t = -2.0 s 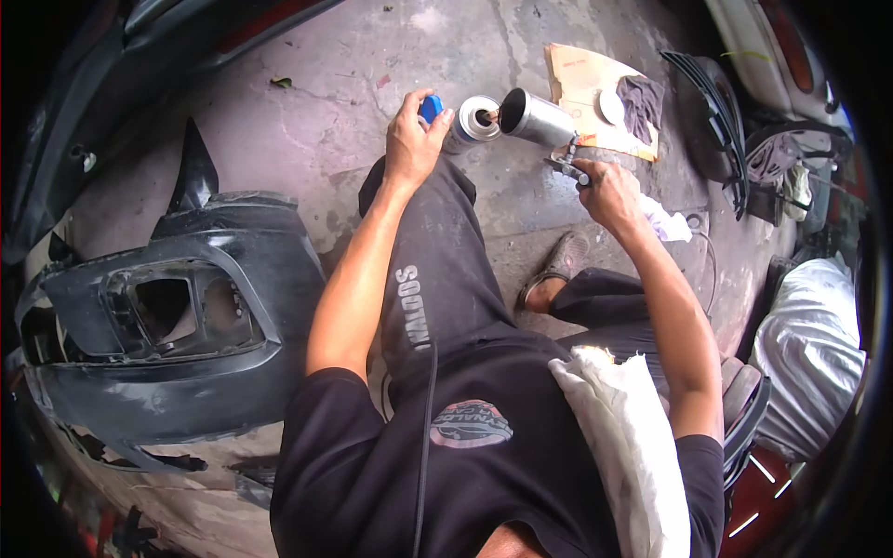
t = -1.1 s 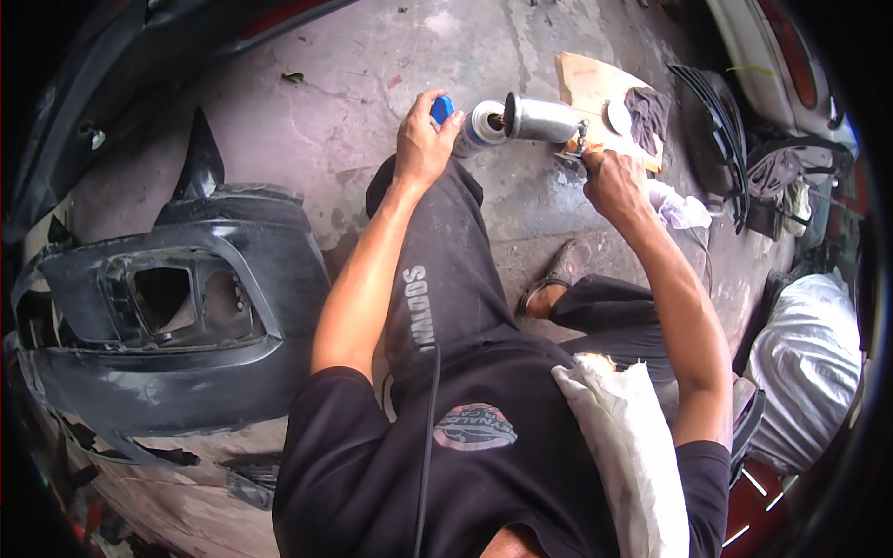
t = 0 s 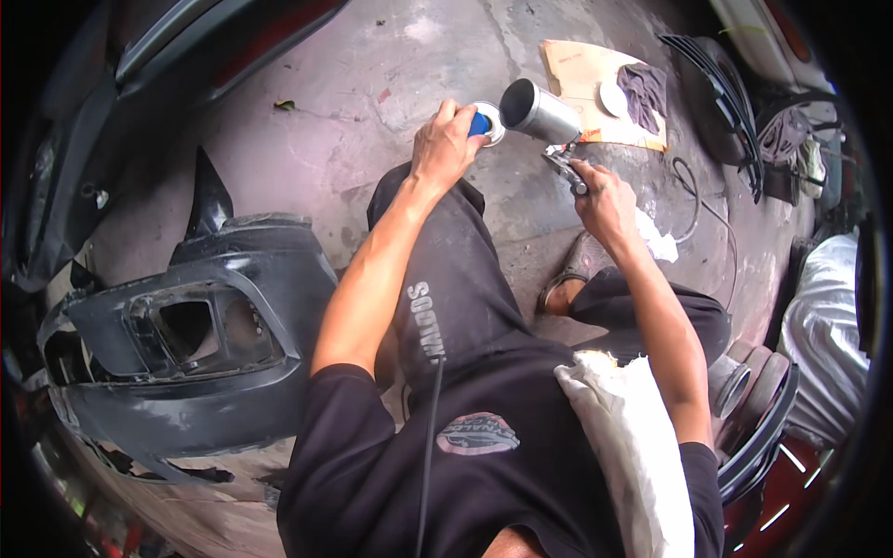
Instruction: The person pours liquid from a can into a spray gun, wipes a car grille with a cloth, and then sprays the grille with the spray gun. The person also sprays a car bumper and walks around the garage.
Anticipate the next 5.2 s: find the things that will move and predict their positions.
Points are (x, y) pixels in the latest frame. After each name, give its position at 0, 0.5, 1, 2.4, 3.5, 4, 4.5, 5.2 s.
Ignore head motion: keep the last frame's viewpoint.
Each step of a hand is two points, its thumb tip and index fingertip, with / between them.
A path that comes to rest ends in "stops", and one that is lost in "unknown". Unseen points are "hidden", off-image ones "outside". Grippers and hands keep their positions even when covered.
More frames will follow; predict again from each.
metal spray gun with cup: (553, 134) (553, 174) (527, 175) (530, 198) (563, 186) (568, 175) (566, 163) (596, 157)
blue and white can: (488, 128) (488, 128) (488, 128) (375, 55) (354, 52) stops
blue cap: (479, 124) (464, 129) (348, 25) stops
round white lid: (613, 99) (613, 99) (613, 99) (613, 99) (619, 143) (627, 139) (638, 132) (613, 119)
left hand: (485, 139)/(476, 109) (483, 142)/(482, 111) (509, 77)/(501, 46) (408, 15)/outside (603, 169)/(615, 132) (616, 174)/(641, 124) (629, 163)/(652, 119) (609, 144)/(609, 84)
right hand: (583, 188)/(574, 166) (555, 229)/(557, 200) (534, 230)/(536, 201) (530, 243)/(536, 216) (549, 219)/(563, 196) (559, 209)/(569, 184) (552, 210)/(566, 178) (583, 205)/(591, 181)

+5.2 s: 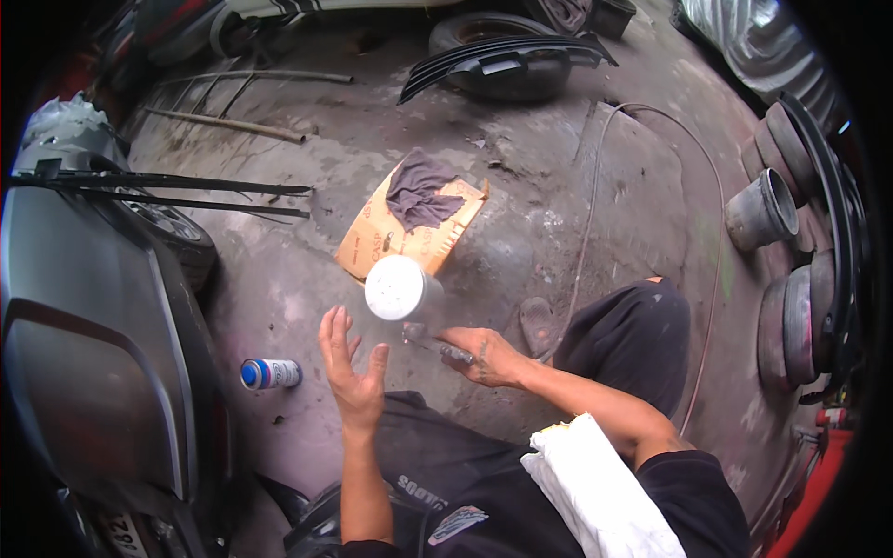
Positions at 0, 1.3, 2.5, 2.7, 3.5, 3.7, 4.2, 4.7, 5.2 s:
metal spray gun with cup: (421, 318) (583, 102) (672, 30) (680, 42) (673, 63) (667, 76) (663, 83) (659, 87) (653, 87)
round white lid: (395, 287) (581, 62) (677, 18) (689, 32) (696, 63) (690, 78) (689, 91) (683, 94) (680, 96)
large white cloth: (593, 491) (593, 491) (593, 491) hidden (555, 30) (553, 54) (591, 58) (575, 55) (569, 55)
left hand: (385, 342)/(344, 309) (443, 453)/(430, 439) unknown
right hand: (446, 359)/(437, 335) (584, 137)/(580, 133) (668, 31)/(669, 46) (676, 44)/(675, 56) (660, 55)/(657, 62) (652, 66)/(649, 72) (652, 71)/(650, 76) (650, 75)/(649, 81) (647, 76)/(645, 82)

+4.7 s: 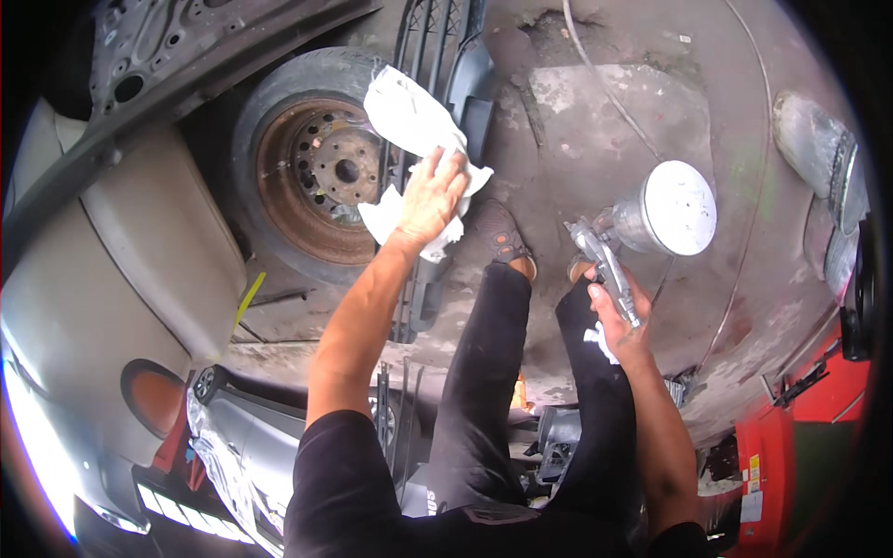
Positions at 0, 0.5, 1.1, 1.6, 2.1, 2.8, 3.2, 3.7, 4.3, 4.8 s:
metal spray gun with cup: (622, 232) (610, 237) (595, 250) (590, 243) (597, 239) (579, 235) (588, 230) (593, 247) (550, 255) (528, 255)
round white lid: (679, 208) (672, 211) (650, 229) (637, 226) (650, 211) (634, 205) (649, 200) (652, 200) (583, 189) (533, 192)
large white cloth: (419, 151) (407, 153) (400, 152) (404, 72) (392, 98) (423, 81) (435, 160) (427, 269) (451, 253) (462, 242)
left hand: (456, 190)/(461, 177) (411, 162)/(398, 130) (387, 94)/(393, 73) (441, 10)/outside (426, 159)/(435, 137) (481, 111)/(490, 95) (448, 227)/(459, 211) (430, 327)/(423, 312) (431, 286)/(409, 277) (434, 282)/(409, 272)
right hand: (595, 289)/(596, 272) (589, 290)/(590, 272) (579, 298)/(580, 274) (579, 294)/(578, 265) (577, 277)/(579, 258) (562, 275)/(564, 253) (564, 276)/(565, 256) (568, 293)/(565, 277) (547, 311)/(544, 295) (532, 309)/(534, 291)

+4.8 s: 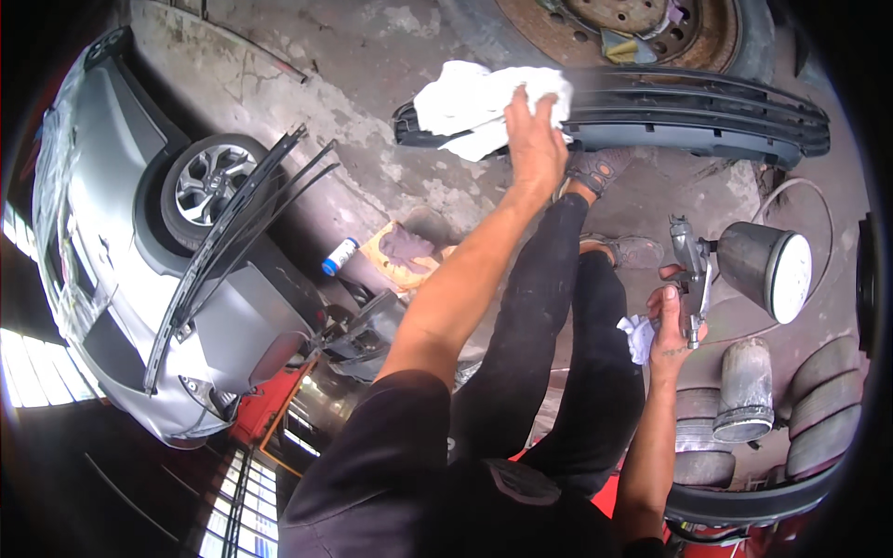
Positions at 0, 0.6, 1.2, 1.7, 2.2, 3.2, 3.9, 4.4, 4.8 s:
metal spray gun with cup: (717, 262) (715, 266) (719, 272) (727, 257) (730, 267) (726, 263) (743, 296) (794, 334) (797, 298)
round white lid: (790, 278) (789, 281) (789, 290) (798, 279) (801, 296) (794, 288) (793, 317) (837, 365) (834, 331)
large white cloth: (488, 106) (438, 134) (423, 144) (348, 170) (649, 125) (604, 96) (522, 179) (480, 520) outside
black car grille: (621, 112) (621, 112) (621, 112) (621, 112) (621, 112) (621, 112) (621, 112) (621, 112) (681, 110)
left hand: (544, 130)/(545, 97) (471, 148)/(459, 129) (417, 158)/(416, 141) (316, 195)/(311, 185) (650, 170)/(674, 143) (621, 153)/(641, 122) (490, 172)/(499, 136) unknown
right hand: (669, 287)/(670, 271) (665, 287)/(668, 272) (672, 292)/(674, 278) (681, 277)/(682, 263) (680, 288)/(681, 274) (681, 282)/(682, 269) (700, 308)/(697, 296) (760, 327)/(763, 311) (758, 295)/(756, 286)

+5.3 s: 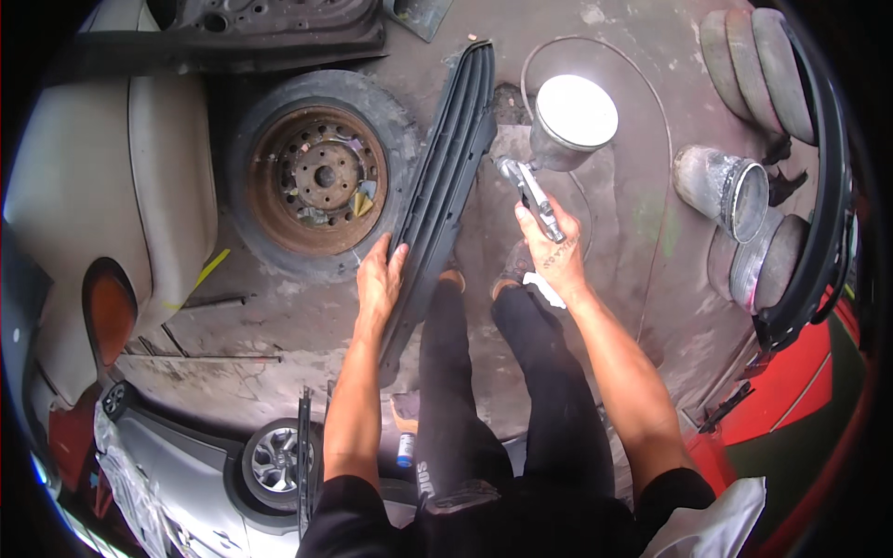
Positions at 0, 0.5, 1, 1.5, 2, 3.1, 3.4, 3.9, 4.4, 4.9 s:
metal spray gun with cup: (547, 162) (651, 241) (780, 272) (749, 226) (656, 331) (617, 332) (607, 317) (595, 317) (586, 329) (593, 341)
round white lid: (576, 112) (705, 155) hidden (809, 97) (722, 182) (666, 195) (650, 176) (626, 181) (615, 189) (639, 194)
black car grille: (438, 195) (430, 288) (431, 391) (422, 447) (407, 536) outside outside outside outside outside
left hand: (403, 245)/(385, 234) (370, 406)/(343, 374) (374, 524)/(334, 489) outside/(340, 534) outside outside outside outside outside outside
right hand: (520, 213)/(524, 191) (613, 328)/(622, 288) (718, 386)/(731, 318) (710, 326)/(703, 272) (623, 427)/(625, 354) (593, 416)/(587, 370) (587, 396)/(583, 360) (575, 398)/(570, 366) (570, 412)/(560, 373) (571, 426)/(565, 377)

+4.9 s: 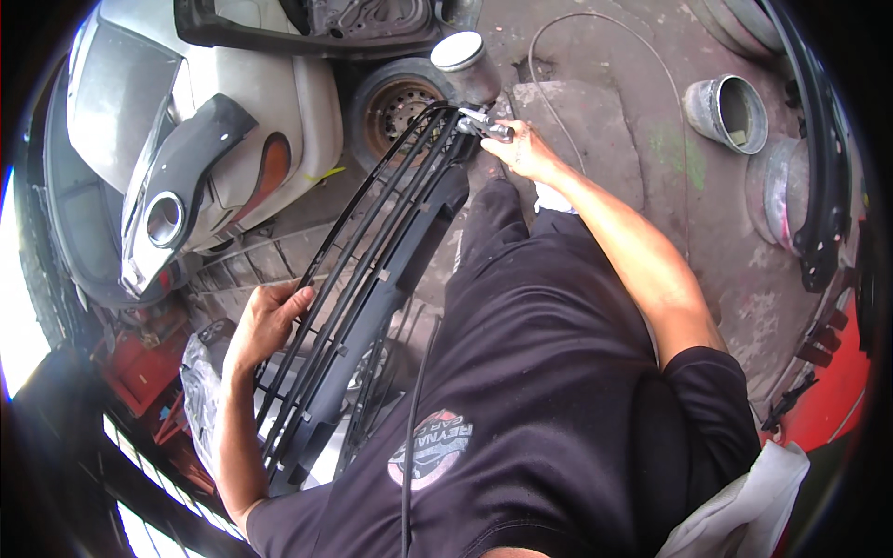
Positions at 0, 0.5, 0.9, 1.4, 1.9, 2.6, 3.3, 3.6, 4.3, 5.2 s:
metal spray gun with cup: (479, 102) (468, 103) (458, 104) (478, 101) (484, 100) (486, 103) (484, 99) (485, 101) stops
round white lid: (456, 49) (444, 50) (434, 49) (457, 46) (466, 46) (468, 47) (464, 42) (467, 44) (464, 54) (465, 54)
left hand: (315, 287)/(301, 310) (323, 292)/(314, 293) (329, 287)/(320, 284) (340, 301)/(325, 288) (339, 306)/(323, 286) (337, 311)/(320, 289) (337, 309)/(322, 290) (337, 307)/(323, 291) (335, 309)/(323, 295) (331, 311)/(318, 298)

